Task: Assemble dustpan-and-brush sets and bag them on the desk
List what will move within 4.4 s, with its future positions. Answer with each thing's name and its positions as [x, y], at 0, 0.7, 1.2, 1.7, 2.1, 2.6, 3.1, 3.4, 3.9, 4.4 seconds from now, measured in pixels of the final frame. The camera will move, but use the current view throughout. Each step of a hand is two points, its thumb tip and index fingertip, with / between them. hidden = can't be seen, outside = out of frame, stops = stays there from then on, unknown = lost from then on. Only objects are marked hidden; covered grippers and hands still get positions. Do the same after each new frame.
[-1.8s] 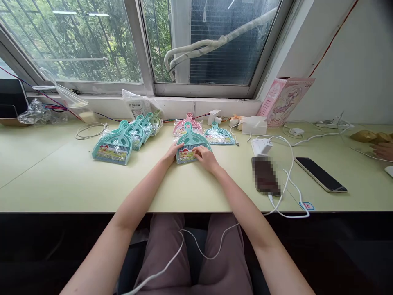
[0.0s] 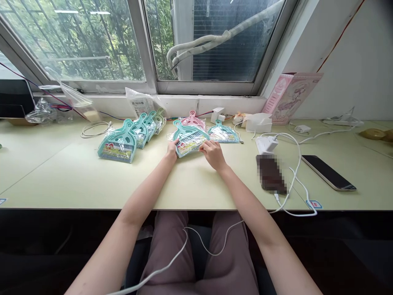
teal dustpan: [190, 139] [189, 139] [190, 138] [193, 136] [200, 137] [199, 141] [199, 143] [198, 154] [201, 153] [221, 141]
teal hand brush with blue bristles: [189, 137] [188, 137] [189, 136] [192, 133] [199, 133] [197, 138] [196, 141] [195, 153] [198, 153] [218, 138]
colorful label card: [191, 146] [190, 146] [191, 145] [196, 146] [203, 146] [202, 149] [203, 151] [205, 158] [208, 155] [223, 142]
clear plastic bag: [190, 140] [192, 140] [192, 139] [196, 137] [207, 137] [207, 141] [207, 143] [204, 153] [204, 153] [158, 136]
left hand: [182, 136]/[182, 135] [179, 137]/[180, 135] [180, 136]/[182, 135] [182, 136]/[184, 133] [190, 142]/[191, 137] [182, 134]/[191, 136] [179, 134]/[182, 134] [176, 131]/[181, 132] [189, 141]/[187, 143] [153, 138]/[138, 136]
right hand: [201, 149]/[199, 152] [201, 146]/[197, 147] [199, 149]/[195, 151] [204, 146]/[204, 145] [213, 143]/[211, 144] [211, 142]/[211, 142] [211, 143]/[212, 142] [206, 147]/[209, 145] [208, 147]/[210, 144] [229, 139]/[232, 137]

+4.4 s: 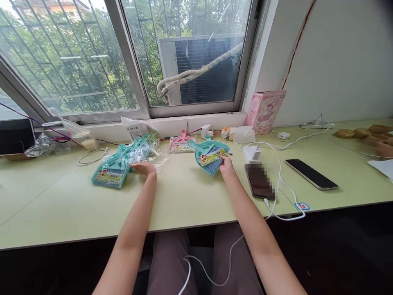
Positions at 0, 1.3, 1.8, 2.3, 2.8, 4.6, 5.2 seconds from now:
teal dustpan: [210, 156] [182, 157] [199, 172] [206, 177] [208, 176] [192, 179] [193, 183]
teal hand brush with blue bristles: [208, 153] [181, 156] [197, 169] [202, 174] [205, 173] [219, 167] [220, 173]
colorful label card: [212, 157] [218, 168] [218, 170] hidden hidden hidden hidden
clear plastic bag: [149, 159] [158, 169] [158, 169] [158, 169] [163, 166] [156, 167] [156, 167]
bagged teal dustpan set: [112, 171] [97, 185] stops
left hand: [147, 160]/[132, 160] [169, 150]/[172, 151] [188, 160]/[189, 162] [194, 162]/[195, 160] [180, 166]/[178, 162] [186, 165]/[186, 166] [190, 166]/[183, 166]
right hand: [217, 153]/[220, 151] [221, 155]/[224, 149] [224, 142]/[218, 146] [200, 158]/[203, 164] [206, 155]/[207, 163] [224, 147]/[220, 156] [222, 160]/[217, 157]

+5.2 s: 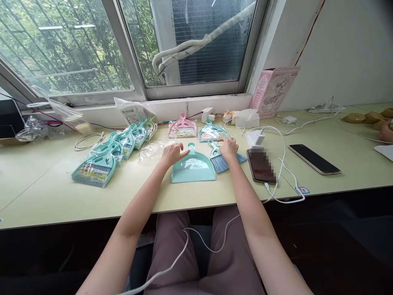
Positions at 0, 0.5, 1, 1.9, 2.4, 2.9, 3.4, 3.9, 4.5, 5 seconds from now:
teal dustpan: [193, 167] [190, 163] [186, 157] [196, 154] [199, 153] [201, 157] [200, 156] [195, 147] stops
teal hand brush with blue bristles: [221, 158] [218, 157] [213, 147] [196, 149] [198, 149] [200, 153] [199, 151] [195, 143] stops
left hand: [190, 151]/[183, 150] [184, 148]/[183, 152] [179, 145]/[177, 147] [192, 143]/[192, 141] [194, 146]/[194, 141] [193, 147]/[195, 144] [193, 145]/[195, 140] [184, 142]/[190, 134] [184, 144]/[193, 138] [186, 143]/[192, 138]
right hand: [223, 145]/[219, 142] [219, 145]/[219, 147] [220, 136]/[219, 134] [203, 138]/[203, 137] [205, 136]/[208, 130] [201, 143]/[201, 142] [199, 143]/[201, 140] [198, 138]/[198, 136] stops

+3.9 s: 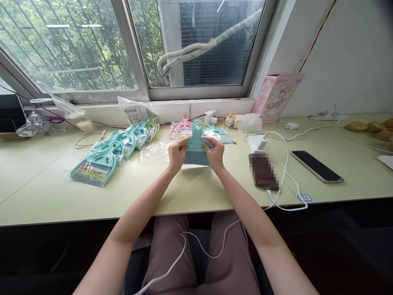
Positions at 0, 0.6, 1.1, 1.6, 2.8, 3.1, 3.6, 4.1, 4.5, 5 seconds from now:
teal dustpan: [197, 150] [198, 147] [198, 148] [194, 147] [185, 142] [188, 145] [196, 146] [197, 146] [196, 145] [193, 142]
teal hand brush with blue bristles: [197, 146] [199, 144] [199, 146] [193, 144] [184, 140] [187, 143] [194, 142] [195, 142] [195, 141] [191, 139]
colorful label card: hidden hidden hidden hidden [206, 160] [203, 158] [201, 150] [202, 153] [202, 151] [198, 149]
left hand: [187, 144]/[192, 137] [187, 146]/[196, 140] [188, 146]/[195, 140] [189, 144]/[185, 148] [182, 144]/[178, 140] [186, 146]/[183, 142] [190, 144]/[189, 145] [196, 155]/[192, 143] [196, 156]/[191, 142] [193, 153]/[187, 137]
right hand: [201, 140]/[201, 139] [201, 142]/[200, 144] [201, 141]/[200, 141] [207, 136]/[203, 133] [208, 153]/[210, 150] [201, 145]/[201, 144] [207, 141]/[208, 141] [208, 143]/[208, 141] [209, 143]/[210, 138] [206, 144]/[208, 143]

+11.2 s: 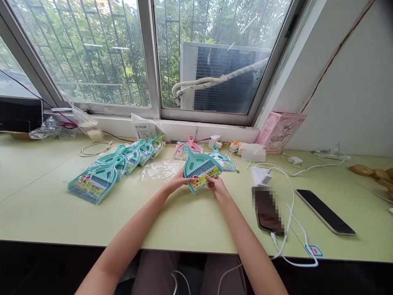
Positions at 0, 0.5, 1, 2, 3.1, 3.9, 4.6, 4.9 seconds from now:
teal dustpan: [201, 170] [202, 170] [204, 168] [209, 165] [210, 169] [200, 180] stops
teal hand brush with blue bristles: [199, 166] [200, 166] [201, 165] [206, 161] [206, 165] [195, 177] [195, 175] [194, 174]
colorful label card: [205, 178] [208, 177] [209, 176] [214, 173] [215, 174] [206, 182] stops
clear plastic bag: [160, 170] [160, 170] [160, 170] [179, 182] [166, 175] [158, 172] [172, 161] [176, 161]
left hand: [196, 179]/[194, 166] [197, 179]/[195, 169] [185, 163]/[185, 157] [191, 180]/[194, 175] [181, 176]/[180, 173] [172, 172]/[174, 172] [182, 168]/[184, 166] [187, 169]/[187, 170]
right hand: [204, 175]/[207, 175] [206, 176]/[210, 175] [206, 175]/[211, 175] [210, 171]/[215, 173] [211, 173]/[214, 172] [204, 182]/[208, 178] stops

